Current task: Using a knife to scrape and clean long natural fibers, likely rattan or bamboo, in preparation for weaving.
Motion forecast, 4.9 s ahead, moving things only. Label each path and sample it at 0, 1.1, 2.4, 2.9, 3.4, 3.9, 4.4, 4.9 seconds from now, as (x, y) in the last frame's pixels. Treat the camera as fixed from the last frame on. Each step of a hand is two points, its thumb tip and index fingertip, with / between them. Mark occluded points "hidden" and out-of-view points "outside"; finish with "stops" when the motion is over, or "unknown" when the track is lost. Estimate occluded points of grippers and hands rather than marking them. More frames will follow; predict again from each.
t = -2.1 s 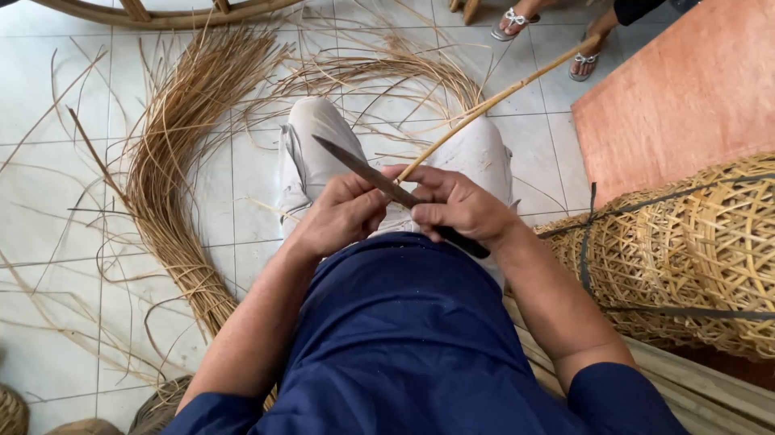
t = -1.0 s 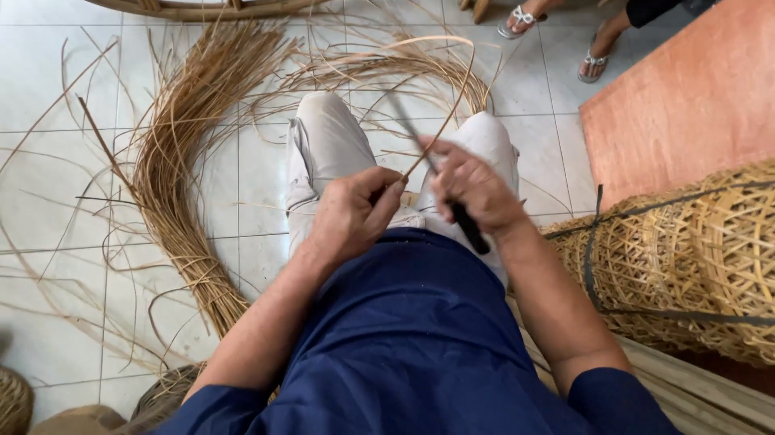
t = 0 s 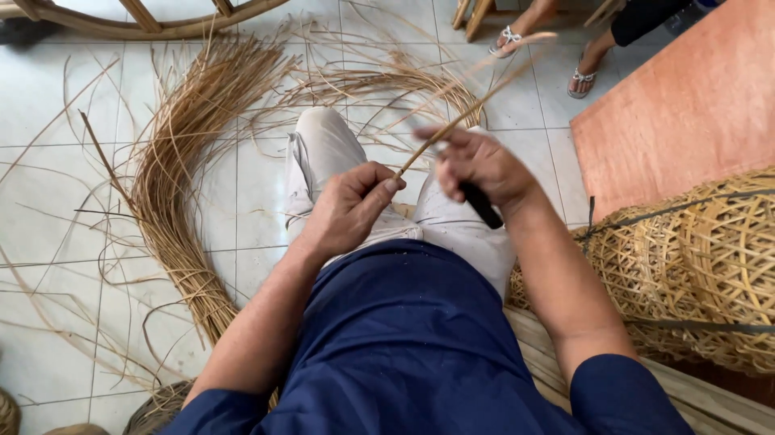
black-handled knife: (448, 163) (454, 170) (401, 186) (392, 183) (390, 186) (432, 162) (393, 190) (488, 134)
long thin rattan strip: (443, 130) (439, 135) (423, 135) (419, 129) (416, 131) (414, 136) stops
left hand: (394, 180)/(401, 189) (390, 189)/(402, 188) (410, 186)/(415, 191) (400, 190)/(401, 196) (399, 185)/(402, 190) (381, 192)/(395, 175) stops
right hand: (447, 168)/(422, 131) (451, 165)/(434, 119) (410, 208)/(396, 145) (406, 204)/(397, 145) (405, 213)/(391, 156) (435, 183)/(432, 129) (409, 211)/(391, 173) (485, 143)/(476, 103)

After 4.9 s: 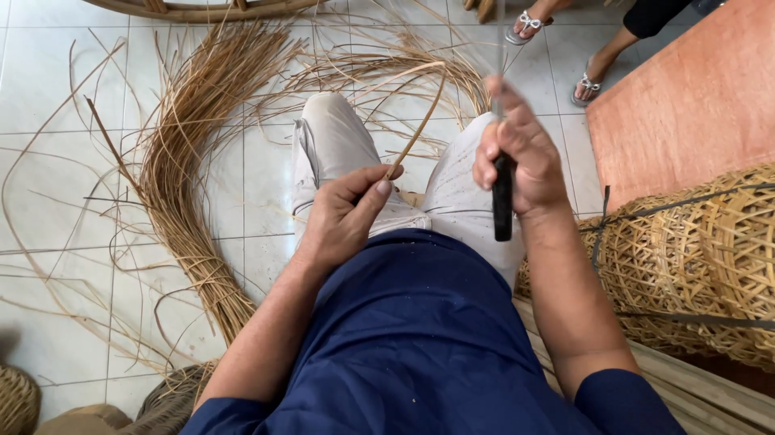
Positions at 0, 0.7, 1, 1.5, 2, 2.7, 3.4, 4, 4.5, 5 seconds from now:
black-handled knife: (501, 118) (422, 191) (405, 199) (484, 144) (476, 144) (410, 193) (478, 165) (411, 190) (475, 168) (447, 184)
long thin rattan strip: (421, 127) (430, 146) (444, 146) (439, 149) (432, 156) (433, 170) (428, 172) (441, 153) (440, 162) (425, 170)
left hand: (387, 183)/(399, 171) (383, 193)/(394, 205) (390, 192)/(399, 200) (386, 190)/(394, 195) (375, 198)/(387, 201) (386, 203)/(393, 211) (375, 209)/(380, 212) (419, 192)/(423, 202) (401, 201)/(411, 197) (400, 194)/(399, 194)
right hand: (499, 128)/(489, 85) (420, 201)/(404, 161) (412, 220)/(386, 172) (480, 145)/(464, 109) (482, 161)/(454, 113) (421, 213)/(399, 177) (475, 170)/(453, 138) (421, 210)/(406, 155) (469, 167)/(450, 135) (436, 194)/(419, 160)

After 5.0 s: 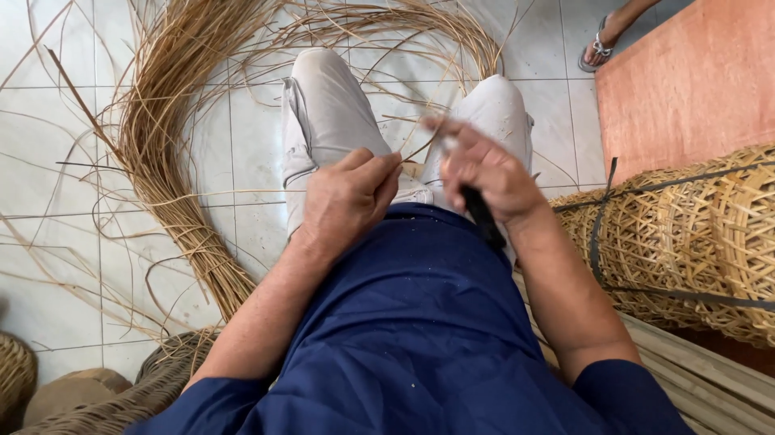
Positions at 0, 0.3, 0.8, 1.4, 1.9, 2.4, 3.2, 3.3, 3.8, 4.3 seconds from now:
black-handled knife: (453, 157) (475, 145) (472, 135) (418, 171) (421, 174) (495, 106) (446, 161) (415, 174) (486, 120) (413, 161)
long thin rattan strip: (429, 141) (426, 128) (437, 123) (442, 126) (447, 129) (441, 127) (442, 119) (443, 130) (435, 121) (439, 120)
left hand: (401, 168)/(399, 168) (402, 167)/(399, 168) (396, 166)/(401, 176) (404, 166)/(408, 186) (400, 169)/(408, 183) (394, 172)/(405, 180) (401, 164)/(398, 165) (398, 167)/(394, 175) (389, 168)/(405, 168) (396, 167)/(415, 167)
right hand: (440, 168)/(422, 129) (469, 150)/(452, 107) (464, 137)/(446, 90) (434, 188)/(408, 135) (435, 195)/(409, 145) (494, 129)/(485, 65) (447, 171)/(428, 122) (430, 193)/(409, 147) (480, 123)/(470, 77) (418, 182)/(406, 125)

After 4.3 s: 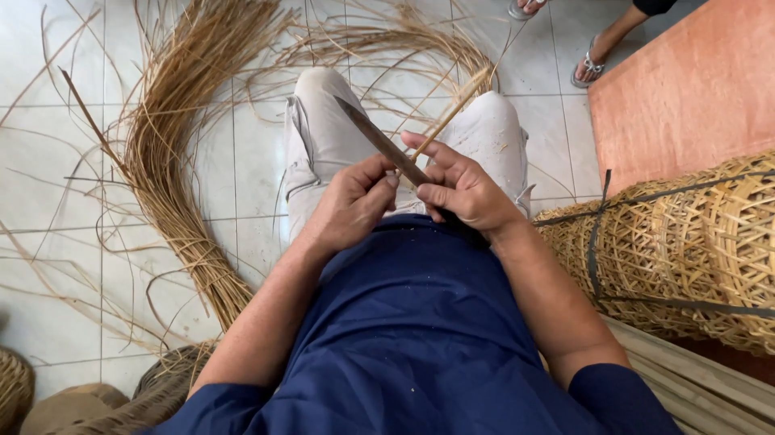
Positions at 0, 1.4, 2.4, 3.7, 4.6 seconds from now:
black-handled knife: (412, 172) (402, 169) (459, 140) (475, 128) (439, 146)
long thin rattan strip: (436, 132) (435, 132) (424, 138) (438, 158) (426, 139)
left hand: (396, 177)/(414, 177) (400, 175)/(402, 173) (384, 175)/(395, 166) (375, 154)/(367, 172) (384, 184)/(387, 194)
right hand: (417, 192)/(405, 137) (408, 192)/(396, 155) (451, 148)/(450, 104) (443, 150)/(454, 131) (446, 162)/(432, 116)

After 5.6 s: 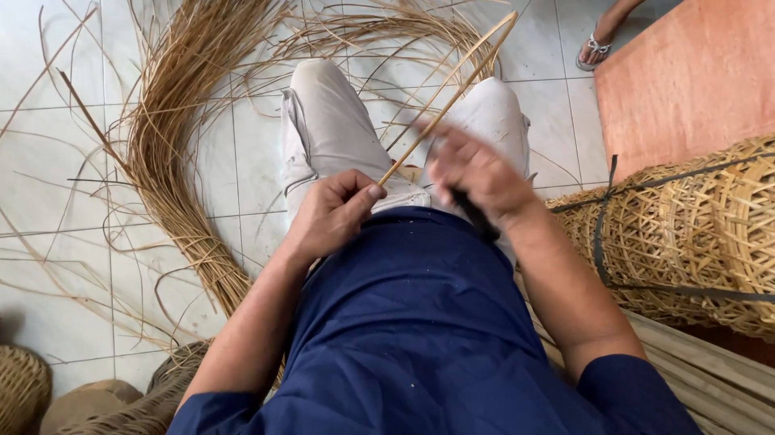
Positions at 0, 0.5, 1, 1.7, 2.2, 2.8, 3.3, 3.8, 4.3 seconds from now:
black-handled knife: (438, 172) (411, 180) (461, 132) (392, 191) (426, 166) (467, 134) (419, 155) (432, 147) (413, 166)
long thin rattan strip: (421, 138) (433, 141) (431, 131) (435, 131) (423, 117) (440, 125) (431, 114) (431, 126) (432, 135)
left hand: (377, 189)/(379, 196) (385, 190)/(388, 202) (391, 184)/(383, 187) (377, 191)/(379, 202) (370, 185)/(371, 198) (395, 172)/(397, 180) (402, 170)/(404, 180) (394, 177)/(394, 194) (392, 184)/(391, 193)
right hand: (432, 166)/(422, 126) (421, 196)/(391, 154) (460, 148)/(443, 99) (409, 203)/(381, 160) unknown

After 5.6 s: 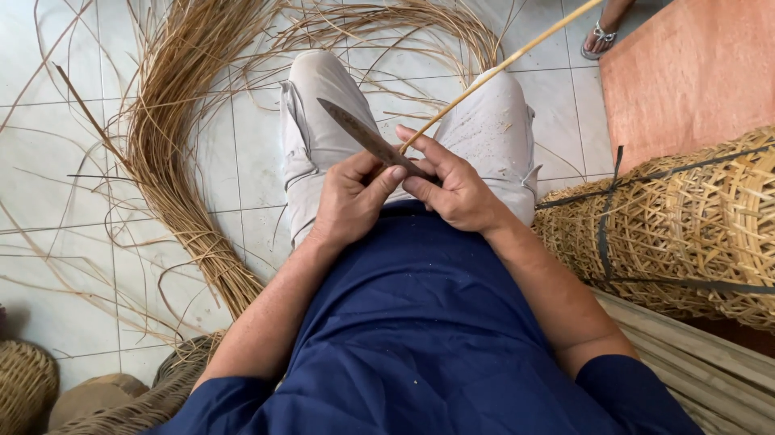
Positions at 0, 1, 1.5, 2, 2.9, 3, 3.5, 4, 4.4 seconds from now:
black-handled knife: (397, 160) (435, 163) (476, 121) (423, 158) (427, 166) (483, 123) (476, 125) (445, 161) (409, 176)
long thin rattan strip: (436, 118) (432, 112) (436, 110) (442, 113) (444, 122) (444, 115) (444, 121) (450, 128) (464, 139)
left hand: (403, 165)/(405, 160) (389, 165)/(395, 175) (390, 164)/(391, 162) (394, 160)/(397, 162) (398, 167)/(402, 173) (394, 171)/(398, 172) (397, 178)/(402, 178) (397, 176)/(397, 173) (395, 168)/(394, 167)
right hand: (405, 182)/(393, 133) (433, 164)/(411, 120) (459, 131)/(449, 82) (437, 161)/(419, 121) (430, 169)/(407, 129) (465, 131)/(447, 91) (465, 136)/(450, 91) (447, 161)/(424, 115) (421, 179)/(399, 140)

